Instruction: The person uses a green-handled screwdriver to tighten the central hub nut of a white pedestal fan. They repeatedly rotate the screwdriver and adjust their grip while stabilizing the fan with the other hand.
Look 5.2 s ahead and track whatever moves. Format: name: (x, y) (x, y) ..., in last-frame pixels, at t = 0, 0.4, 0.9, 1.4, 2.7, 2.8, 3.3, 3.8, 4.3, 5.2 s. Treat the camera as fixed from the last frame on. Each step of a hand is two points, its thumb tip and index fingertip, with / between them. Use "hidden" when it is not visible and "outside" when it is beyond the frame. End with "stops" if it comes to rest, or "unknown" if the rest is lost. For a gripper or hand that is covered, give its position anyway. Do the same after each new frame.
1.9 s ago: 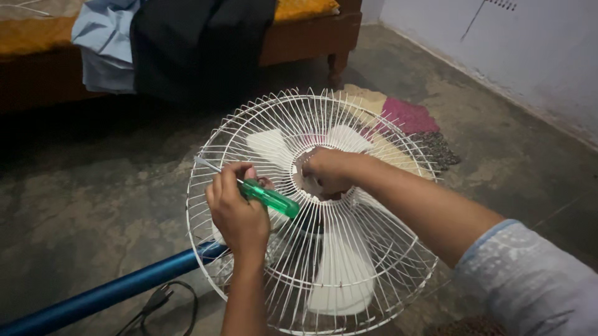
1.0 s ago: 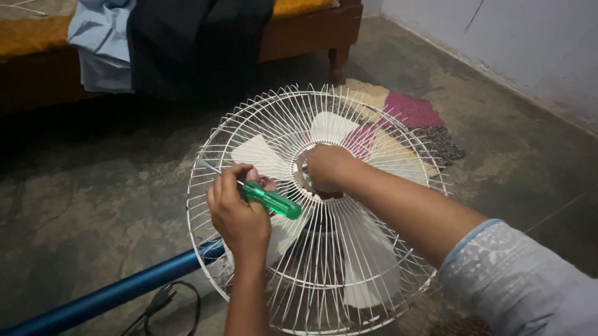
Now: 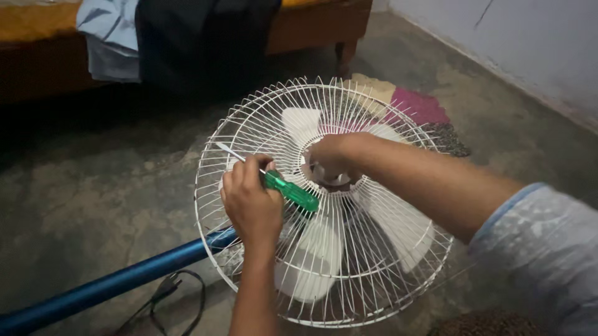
green-handled screwdriver: (271, 179) (274, 183) (273, 181) (273, 181) (285, 189) stops
white fan blade rotor: (330, 173) (328, 177) (333, 175) (325, 173) (328, 174) (328, 174) (330, 174) (332, 174) (332, 178) (343, 177)
left hand: (270, 168)/(266, 165) (272, 168)/(268, 166) (273, 167)/(270, 165) (267, 183)/(270, 168) (272, 185)/(272, 167) (275, 185)/(273, 168) (276, 194)/(277, 171) (274, 195)/(275, 173) (276, 194)/(276, 173) (279, 192)/(283, 173)
right hand: (321, 181)/(321, 183) (341, 186)/(320, 179) (336, 178)/(323, 173) (333, 175)/(335, 170) (330, 180)/(318, 170) (330, 181)/(318, 181) (331, 176)/(328, 169) (343, 186)/(343, 188) (329, 188)/(328, 177) (375, 181)/(364, 167)

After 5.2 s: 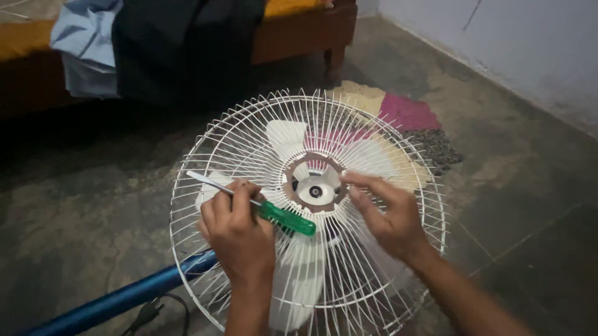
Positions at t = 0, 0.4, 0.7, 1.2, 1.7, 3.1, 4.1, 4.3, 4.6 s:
green-handled screwdriver: (261, 206) (341, 202) (344, 194) (312, 191) (340, 165) (330, 170) (317, 173) (327, 174) (314, 192)
white fan blade rotor: (316, 191) (316, 191) (316, 191) (304, 193) (302, 193) (307, 193) (308, 191) (308, 194) (305, 196)
left hand: (253, 208)/(255, 189) (289, 206)/(270, 170) (263, 201)/(261, 182) (208, 207)/(209, 193) (216, 204)/(214, 190) (255, 200)/(258, 188) stops
right hand: (352, 192)/(342, 178) (347, 219)/(340, 194) (352, 207)/(339, 195) (303, 199)/(296, 191) (339, 172)/(332, 156) (331, 175)/(331, 175) (322, 184)/(327, 183) (323, 176)/(330, 176) (311, 194)/(320, 196)

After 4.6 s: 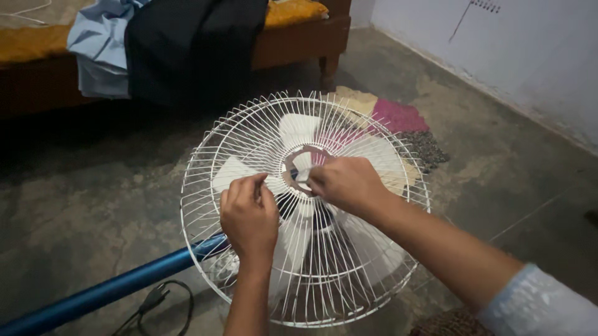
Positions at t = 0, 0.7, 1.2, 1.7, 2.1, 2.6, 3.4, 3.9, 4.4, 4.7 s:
green-handled screwdriver: (316, 181) (332, 164) (328, 159) (342, 158) (331, 163) (315, 160) (342, 167) (339, 153) (337, 160) (332, 158)
right hand: (313, 182)/(321, 185) (329, 167)/(337, 169) (326, 161)/(325, 159) (342, 165)/(343, 157) (337, 167)/(336, 163) (310, 160)/(313, 158) (339, 169)/(341, 160) (333, 163)/(334, 154) (334, 155)/(338, 152) (327, 151)/(338, 151)

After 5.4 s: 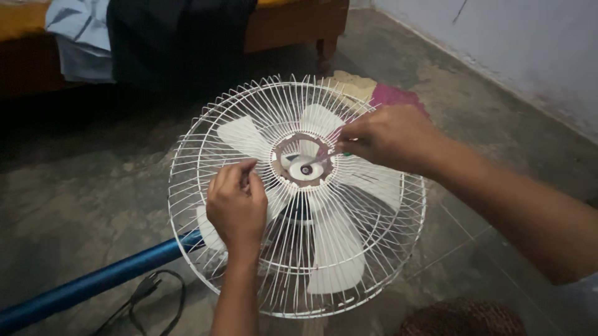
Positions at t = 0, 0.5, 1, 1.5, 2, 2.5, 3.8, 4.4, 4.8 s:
green-handled screwdriver: (342, 152) (365, 166) (387, 207) (371, 191) (359, 196) (365, 200) (314, 144) (343, 161) (360, 148)
left hand: (251, 173)/(253, 166) (249, 171)/(250, 162) (252, 176)/(254, 169) (253, 176)/(254, 168) (253, 177)/(253, 168) (252, 176)/(254, 168) (253, 174)/(254, 166) (252, 176)/(251, 166) (295, 178)/(293, 161)
right hand: (340, 152)/(344, 148) (371, 173)/(365, 162) (391, 213)/(388, 201) (364, 194)/(366, 187) (365, 194)/(362, 193) (369, 197)/(366, 196) (317, 140)/(318, 136) (348, 159)/(351, 160) (361, 159)/(361, 138)

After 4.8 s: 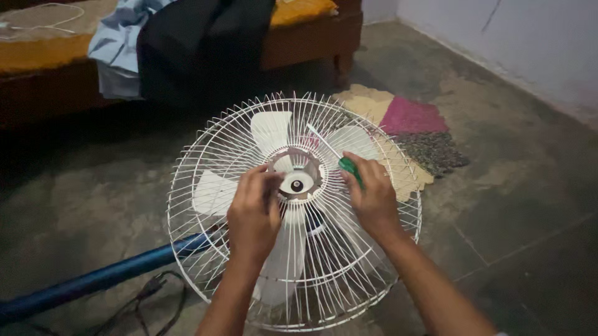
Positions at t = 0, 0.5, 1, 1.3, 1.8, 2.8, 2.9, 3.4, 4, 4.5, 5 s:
green-handled screwdriver: (343, 161) (355, 160) (354, 160) (354, 162) (348, 163) (350, 163) (349, 163) (343, 171) (343, 167) (348, 166) (242, 164)
left hand: (275, 191)/(273, 176) (290, 183)/(288, 178) (297, 185)/(284, 181) (296, 188)/(292, 186) (288, 172)/(305, 175) (290, 191)/(281, 175) (292, 194)/(292, 177) (271, 190)/(258, 165) (267, 185)/(257, 159) (267, 183)/(276, 174) (251, 152)/(264, 169)
right hand: (344, 172)/(345, 152) (359, 171)/(358, 152) (357, 171)/(357, 152) (356, 172)/(356, 153) (352, 173)/(351, 154) (352, 173)/(352, 154) (352, 174)/(352, 154) (349, 185)/(344, 164) (352, 183)/(346, 159) (353, 181)/(350, 157) (293, 168)/(285, 161)

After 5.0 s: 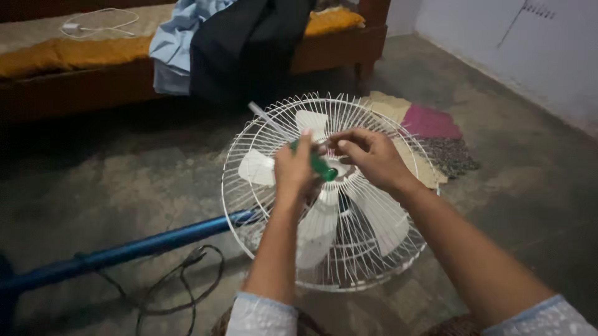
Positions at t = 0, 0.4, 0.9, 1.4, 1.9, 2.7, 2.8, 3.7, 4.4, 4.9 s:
green-handled screwdriver: (295, 145) (262, 158) (262, 154) (265, 157) (264, 157) (275, 158) (276, 158) (273, 160) (271, 159) (319, 163)
white fan blade rotor: (335, 172) (331, 168) (334, 168) (334, 170) (334, 169) (335, 170) (335, 171) (330, 172) (331, 170) (324, 160)
left hand: (304, 134)/(311, 151) (273, 144)/(281, 160) (271, 139)/(281, 154) (275, 141)/(284, 158) (275, 144)/(282, 161) (287, 145)/(291, 164) (289, 145)/(291, 166) (287, 148)/(288, 167) (284, 147)/(288, 165) (304, 148)/(323, 167)
right hand: (339, 149)/(330, 145) (319, 173)/(340, 166) (339, 179)/(330, 167) (340, 177)/(335, 168) (341, 179)/(335, 168) (341, 182)/(327, 162) (340, 180)/(336, 164) (318, 172)/(326, 168) (335, 156)/(325, 152) (324, 174)/(321, 150)

